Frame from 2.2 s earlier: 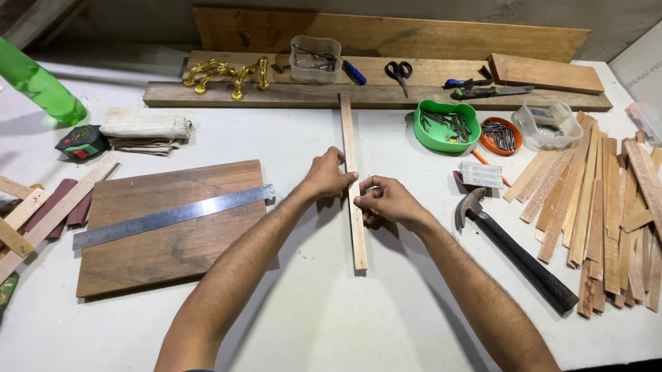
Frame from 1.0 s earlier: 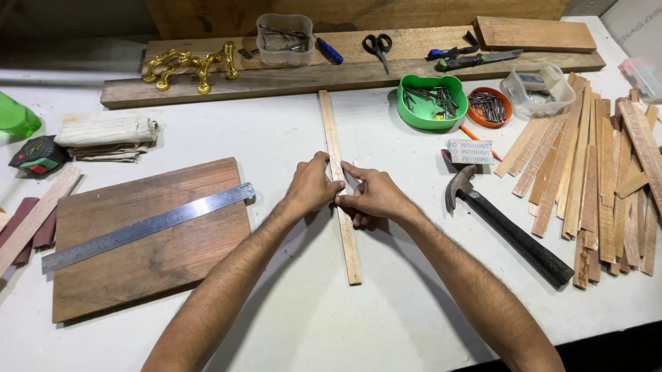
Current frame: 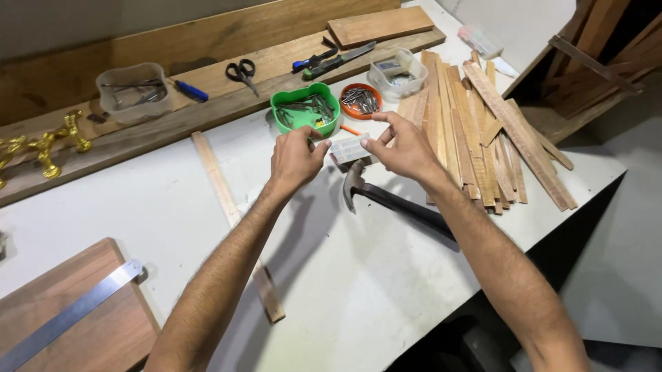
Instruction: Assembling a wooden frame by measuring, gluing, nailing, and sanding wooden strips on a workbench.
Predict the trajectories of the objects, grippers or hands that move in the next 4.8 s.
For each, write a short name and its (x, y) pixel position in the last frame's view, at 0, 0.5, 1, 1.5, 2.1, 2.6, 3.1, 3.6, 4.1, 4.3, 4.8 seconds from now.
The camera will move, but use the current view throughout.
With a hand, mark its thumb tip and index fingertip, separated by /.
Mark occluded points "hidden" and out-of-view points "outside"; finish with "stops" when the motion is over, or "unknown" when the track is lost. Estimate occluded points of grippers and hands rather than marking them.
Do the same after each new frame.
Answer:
folded piece of sandpaper: (350, 149) (352, 148) (339, 136) (244, 138) (115, 211) (144, 226) (175, 224) (192, 226) (201, 221) (207, 221) (222, 228)
left hand: (327, 143)/(319, 137) (337, 143)/(323, 150) (325, 141)/(309, 136) (204, 154)/(189, 138) (76, 246)/(76, 228) (97, 240)/(105, 236) (141, 230)/(148, 227) (165, 229)/(170, 223) (172, 214)/(181, 221) (175, 216)/(174, 221) (211, 239)/(214, 229)
right hand: (364, 142)/(374, 116) (363, 151)/(368, 143) (359, 131)/(358, 130) (282, 158)/(283, 151) (177, 207)/(178, 200) (164, 206)/(167, 183) (189, 217)/(176, 200) (205, 214)/(195, 205) (199, 222)/(197, 211) (206, 222)/(202, 212) (235, 227)/(225, 222)

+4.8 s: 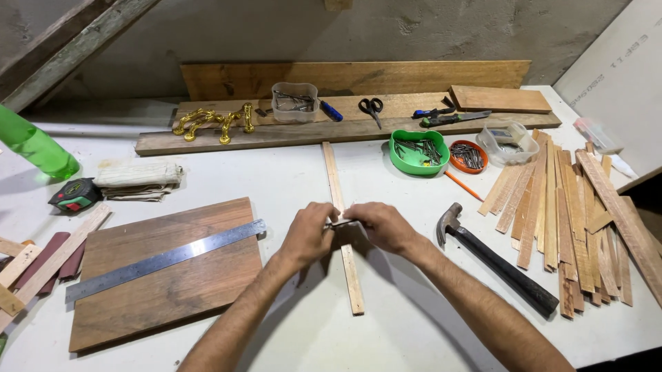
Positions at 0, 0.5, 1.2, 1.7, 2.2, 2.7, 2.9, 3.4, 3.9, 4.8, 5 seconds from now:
folded piece of sandpaper: (340, 222) (336, 226) (328, 174) (335, 250) (327, 201) (323, 180) (328, 213) (329, 215) (320, 163) (330, 234) (326, 208)
left hand: (330, 228)/(336, 221) (320, 238)/(327, 218) (314, 181)/(322, 174) (318, 266)/(324, 243) (312, 215)/(317, 197) (312, 188)/(313, 180) (314, 227)/(317, 213) (314, 231)/(319, 211) (307, 174)/(310, 170) (325, 260)/(321, 238) (317, 227)/(317, 210)
right hand: (350, 226)/(345, 218) (362, 232)/(337, 218) (350, 180)/(332, 172) (363, 258)/(336, 242) (350, 210)/(327, 195) (342, 183)/(326, 177) (346, 220)/(330, 210) (357, 223)/(330, 210) (334, 171)/(321, 160) (349, 248)/(332, 231) (342, 218)/(327, 202)

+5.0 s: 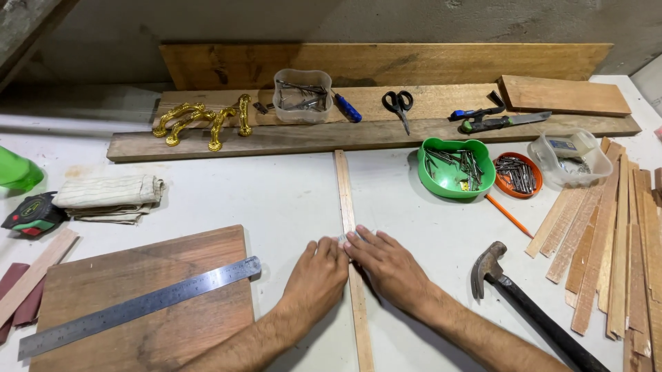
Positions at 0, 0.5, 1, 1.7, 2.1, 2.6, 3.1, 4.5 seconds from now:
folded piece of sandpaper: (344, 248) (340, 197) (341, 191) (327, 223) (346, 258) (355, 266) (325, 230) (349, 257)
left hand: (333, 270)/(333, 247) (323, 210)/(327, 198) (330, 200)/(310, 172) (315, 253)/(304, 245) (326, 255)/(319, 247) (334, 250)/(327, 246) (292, 215)/(297, 216) (347, 258)/(354, 245)
right hand: (364, 263)/(347, 243) (364, 205)/(343, 191) (357, 187)/(345, 185) (341, 219)/(332, 201) (354, 225)/(347, 213) (354, 229)/(353, 227) (354, 232)/(350, 231) (365, 266)/(351, 256)

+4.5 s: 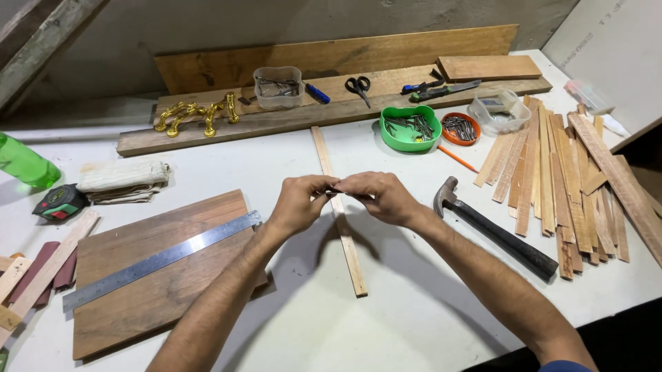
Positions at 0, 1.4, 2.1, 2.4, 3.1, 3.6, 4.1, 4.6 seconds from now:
folded piece of sandpaper: (336, 190) (334, 200) (335, 178) (331, 169) (345, 212) (332, 159) (327, 152) (308, 180)
left hand: (334, 192)/(338, 182) (323, 213)/(327, 196) (322, 196)/(326, 180) (319, 179)/(322, 166) (337, 236)/(339, 215) (320, 183)/(323, 163) (307, 159)/(306, 144) (283, 172)/(281, 165)
right hand: (349, 195)/(337, 187) (361, 207)/(336, 195) (353, 183)/(334, 173) (350, 174)/(329, 163) (376, 220)/(345, 208) (362, 172)/(333, 157) (343, 147)/(324, 135) (318, 174)/(303, 167)

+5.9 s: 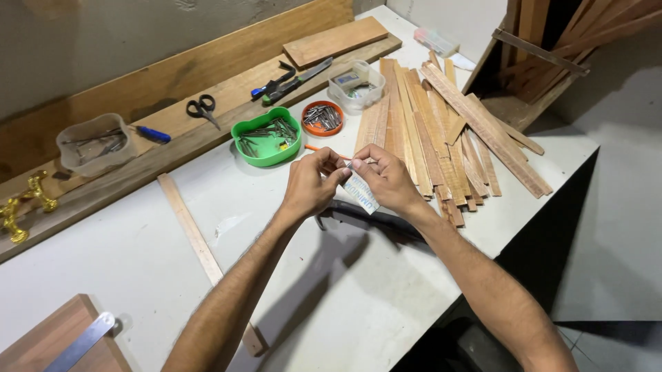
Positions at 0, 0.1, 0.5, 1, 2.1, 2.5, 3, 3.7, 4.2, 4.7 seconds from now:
long thin wooden strip: (207, 262) (207, 262) (207, 262) (207, 262) (207, 262) (203, 260) (153, 262) (4, 295) outside (0, 257)
folded piece of sandpaper: (359, 190) (368, 185) (387, 179) (380, 179) stops
left hand: (348, 169)/(341, 168) (359, 167)/(351, 166) (378, 160)/(372, 157) (351, 154)/(345, 152) (124, 268)/(120, 262) (132, 266)/(131, 261) (100, 252)/(106, 250) outside outside outside
right hand: (354, 162)/(354, 166) (364, 160)/(363, 164) (382, 154)/(384, 153) (386, 148)/(389, 132) (183, 258)/(212, 245) (192, 256)/(210, 252) (141, 259)/(155, 266) (17, 326)/(20, 306) outside outside

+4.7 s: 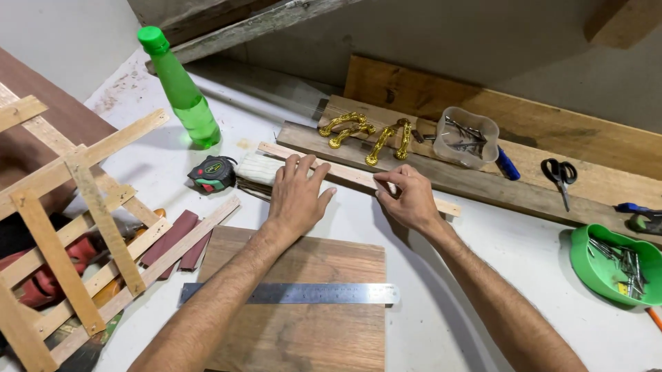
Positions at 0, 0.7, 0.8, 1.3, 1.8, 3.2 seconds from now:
left hand: (333, 191)/(326, 167) (368, 211)/(359, 182) (389, 219)/(382, 189) outside outside outside
right hand: (380, 192)/(376, 179) (421, 216)/(425, 198) (440, 234)/(444, 212) outside outside outside

